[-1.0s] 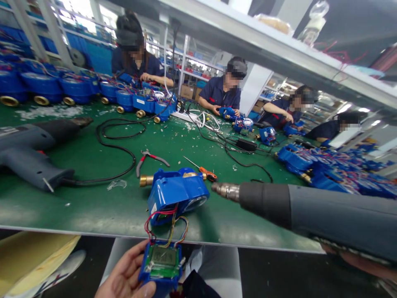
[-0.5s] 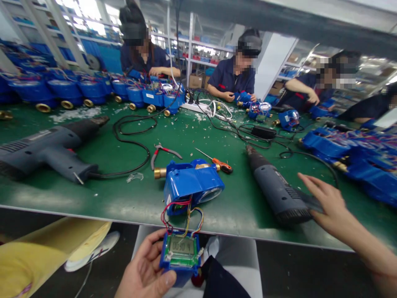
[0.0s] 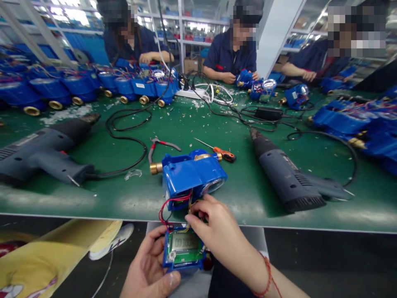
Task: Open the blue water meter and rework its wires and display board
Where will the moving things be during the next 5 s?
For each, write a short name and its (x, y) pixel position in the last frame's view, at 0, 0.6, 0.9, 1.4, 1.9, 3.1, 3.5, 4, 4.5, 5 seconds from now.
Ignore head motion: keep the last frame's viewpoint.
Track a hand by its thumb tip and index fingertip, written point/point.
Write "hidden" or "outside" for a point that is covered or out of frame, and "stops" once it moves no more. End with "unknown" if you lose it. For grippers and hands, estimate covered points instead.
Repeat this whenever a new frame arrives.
blue LCD display board module with wires: (184, 248) (182, 246) (183, 246) (191, 243) (192, 243) (171, 245) (161, 243) (162, 241) (166, 244) (165, 244)
left hand: (183, 267)/(167, 229) (182, 265)/(167, 227) (183, 264)/(167, 228) (188, 260)/(176, 223) (189, 257)/(179, 223) (158, 247)/(162, 222) (139, 240)/(153, 226) (157, 252)/(166, 227) (173, 262)/(172, 224) (167, 260)/(168, 230)
right hand: (189, 215)/(187, 218) (221, 216)/(235, 238) (193, 214)/(191, 220) (200, 210)/(206, 223) (198, 221)/(195, 228) (209, 217)/(206, 236) (189, 223)/(183, 235) (198, 215)/(195, 226) (205, 210)/(205, 220) (205, 210)/(209, 220)

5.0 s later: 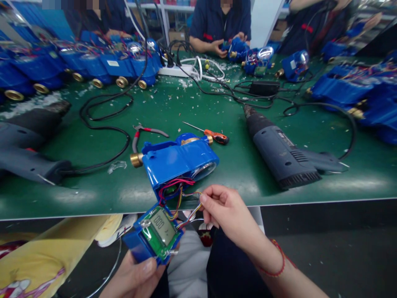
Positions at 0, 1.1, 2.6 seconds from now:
left hand: (156, 251)/(159, 220) (144, 238)/(152, 222) (154, 238)/(148, 214)
right hand: (195, 197)/(200, 206) (200, 205)/(195, 205) (226, 208)/(211, 203)

